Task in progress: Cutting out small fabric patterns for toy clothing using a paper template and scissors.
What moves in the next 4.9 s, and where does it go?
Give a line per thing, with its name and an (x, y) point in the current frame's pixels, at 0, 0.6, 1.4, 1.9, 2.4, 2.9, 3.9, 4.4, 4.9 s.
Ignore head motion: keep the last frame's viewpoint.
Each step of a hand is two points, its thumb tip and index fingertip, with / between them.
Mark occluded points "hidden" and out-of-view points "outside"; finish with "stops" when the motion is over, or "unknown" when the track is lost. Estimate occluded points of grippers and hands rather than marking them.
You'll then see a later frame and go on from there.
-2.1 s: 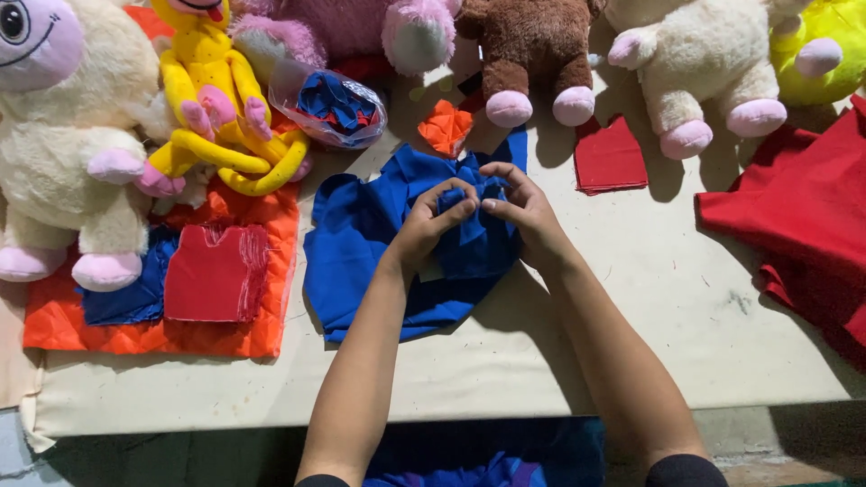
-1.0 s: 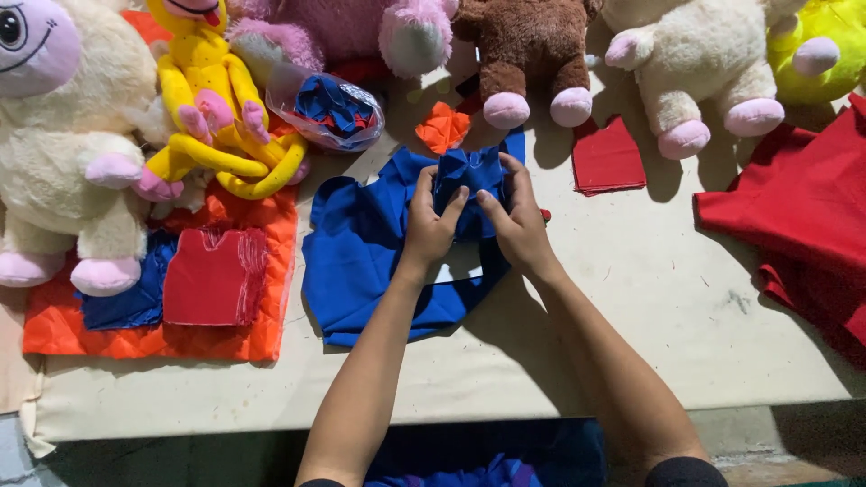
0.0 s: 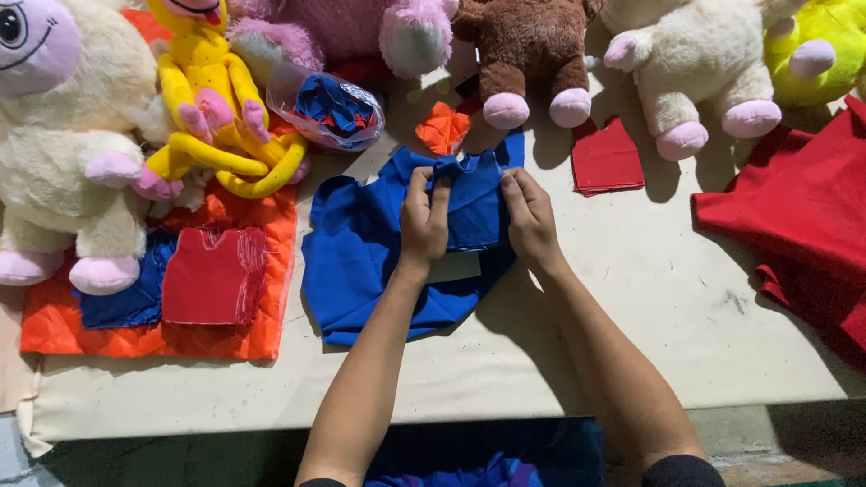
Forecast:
stack of small blue vest-shaped fabric cutouts: (474, 203) (472, 204) (473, 199) (504, 185) (477, 210) (469, 205) (476, 195) (473, 186) (473, 187)
left hand: (443, 180)/(449, 184) (439, 177)/(446, 189) (434, 173)/(440, 188) (373, 169)/(384, 174) (448, 175)/(452, 185) (429, 177)/(434, 186) (457, 193)/(457, 170) (464, 192)/(456, 179) (457, 185)/(457, 178)
right hand: (507, 178)/(490, 191) (506, 178)/(492, 187) (502, 177)/(499, 181) (537, 160)/(536, 164) (487, 187)/(488, 196) (491, 197)/(483, 195) (497, 186)/(491, 181) (491, 203)/(488, 186) (492, 200)/(484, 187)

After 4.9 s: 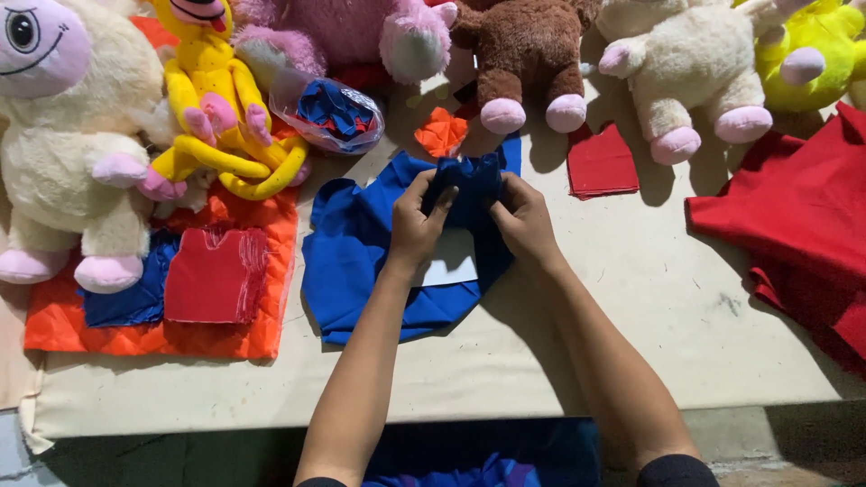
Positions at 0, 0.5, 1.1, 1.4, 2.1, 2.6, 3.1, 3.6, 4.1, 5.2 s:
stack of small blue vest-shaped fabric cutouts: (470, 189) (475, 182) (476, 194) (472, 198) (482, 202) (479, 213) (477, 217) (478, 219) (678, 183) (639, 231)
left hand: (454, 188)/(454, 181) (455, 196)/(456, 193) (457, 202)/(462, 196) (451, 189)/(461, 181) (478, 210)/(450, 181) (456, 190)/(466, 209) (459, 192)/(467, 207) (466, 198)/(465, 203) (467, 194)/(473, 201) (471, 197)/(479, 204)
right hand: (488, 202)/(480, 189) (496, 192)/(494, 177) (502, 200)/(491, 187) (498, 201)/(488, 183) (494, 197)/(488, 185) (492, 193)/(485, 195) (505, 192)/(493, 214) (489, 191)/(488, 199) (681, 161)/(713, 168) (593, 224)/(605, 232)

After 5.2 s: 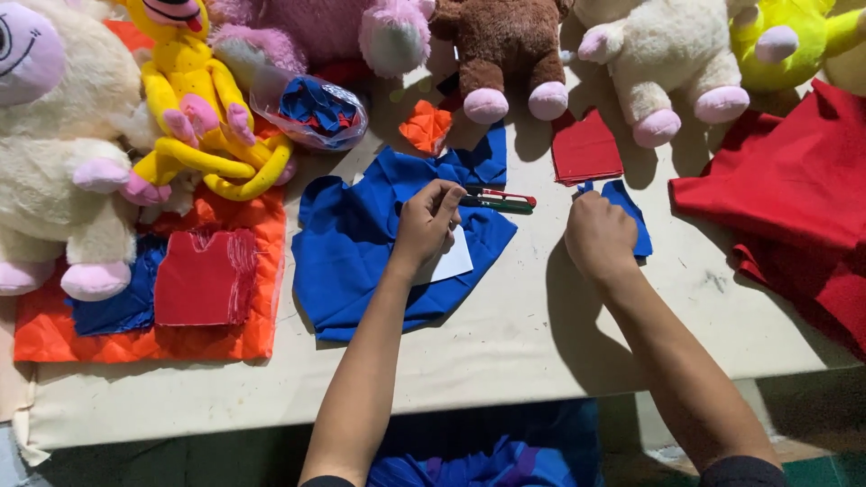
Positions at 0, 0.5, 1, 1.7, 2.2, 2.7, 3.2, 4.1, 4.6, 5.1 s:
stack of small blue vest-shaped fabric cutouts: (624, 214) (603, 224) (607, 216) stops
large blue fabric piece: (379, 246) (379, 246) (379, 246) (379, 246) (403, 249) (408, 231) (406, 248) (438, 284) (448, 297) (446, 299)
white paper template: (448, 256) (448, 256) (448, 256) (425, 251) (483, 214) (542, 274) (552, 280) (602, 254) (600, 276) (490, 238)
green and red thread snips: (494, 200) (494, 200) (470, 192) (490, 185) stops
left hand: (457, 188)/(465, 194) (461, 190)/(469, 197) (451, 196)/(432, 177) (440, 208)/(417, 167) (398, 184)/(381, 184) (347, 124)/(380, 135) (321, 145)/(316, 139) (420, 362)/(373, 308) (431, 206)/(401, 198) (451, 271)/(420, 207)
right hand: (580, 210)/(592, 217) (584, 204)/(602, 187) (480, 203)/(477, 179) (438, 241)/(449, 211) (501, 188)/(499, 178) (469, 251)/(446, 235) (493, 272)/(477, 267) (547, 240)/(543, 240) (544, 263)/(557, 271) (512, 165)/(491, 159)

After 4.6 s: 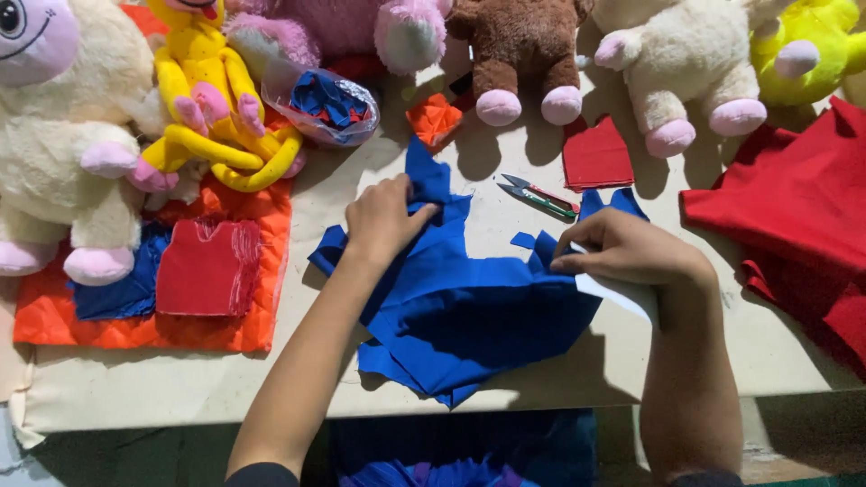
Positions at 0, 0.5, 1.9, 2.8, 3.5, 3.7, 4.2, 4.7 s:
white paper template: (616, 288) (530, 248) (447, 231) (439, 217) (448, 226) stops
small orange fabric bundle: (434, 120) (434, 120) (434, 120) (432, 117) (584, 46) (581, 61) (602, 72) (599, 76)
left hand: (439, 206)/(408, 197) (456, 273)/(428, 208) (457, 244)/(460, 228) (446, 252)/(455, 234) (465, 238)/(464, 213) stops
right hand: (552, 271)/(564, 279) (525, 169)/(503, 162) (508, 209)/(509, 202) (460, 164)/(447, 148) (542, 100)/(574, 78) (559, 88)/(571, 107) (583, 82)/(624, 64) (584, 120)/(592, 119)

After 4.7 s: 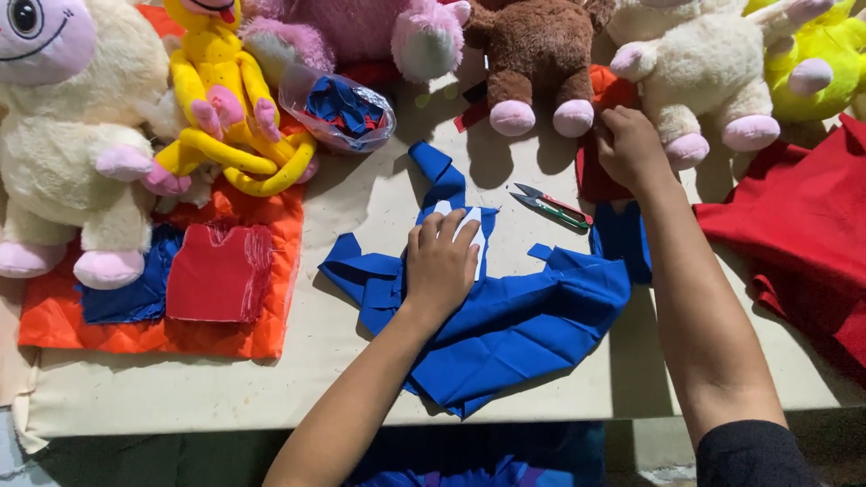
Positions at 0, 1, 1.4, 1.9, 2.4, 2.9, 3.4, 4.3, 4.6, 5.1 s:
large blue fabric piece: (474, 319) (474, 319) (474, 319) (474, 319) (485, 320) (476, 307) (462, 302) (467, 305) (474, 309) (480, 312)
white paper template: (460, 234) (452, 229) (444, 228) (457, 239) (452, 266) (464, 204) (455, 177) (465, 201) stops
left hand: (474, 247)/(477, 225) (457, 259)/(460, 257) (461, 265)/(466, 248) (463, 249)/(467, 231) (486, 334)/(465, 329) (469, 210)/(461, 180) (466, 183)/(454, 146) (474, 220)/(476, 172) (494, 244)/(483, 209) (493, 233)/(481, 206)
right hand: (596, 130)/(603, 129) (430, 114)/(424, 115) (437, 140)/(439, 134) (509, 197)/(506, 186) (505, 204)/(492, 195) (527, 198)/(507, 181) (485, 208)/(481, 205) (509, 160)/(506, 170) (502, 182)/(503, 175) (510, 177)/(505, 171)

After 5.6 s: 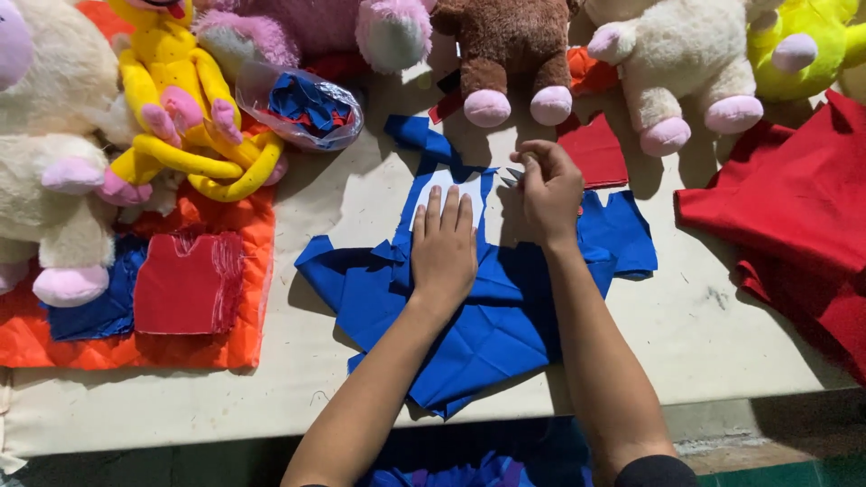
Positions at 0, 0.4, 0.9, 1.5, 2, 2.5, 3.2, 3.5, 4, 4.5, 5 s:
stack of small blue vest-shaped fabric cutouts: (617, 234) (617, 234) (614, 230) (615, 232) (631, 218) (616, 206) (657, 241) (641, 231) stops
small yellow tailor's chalk: hidden hidden hidden hidden hidden hidden hidden hidden (487, 175) (510, 165) (507, 166)
right hand: (528, 159)/(520, 144) (531, 181)/(518, 171) (655, 216)/(658, 219) (626, 231)/(635, 229) (627, 216)/(665, 210) (601, 209)/(633, 183) (611, 176)/(616, 158) (595, 176)/(590, 148) (495, 178)/(489, 160) (513, 170)/(514, 159) (508, 169)/(510, 159)

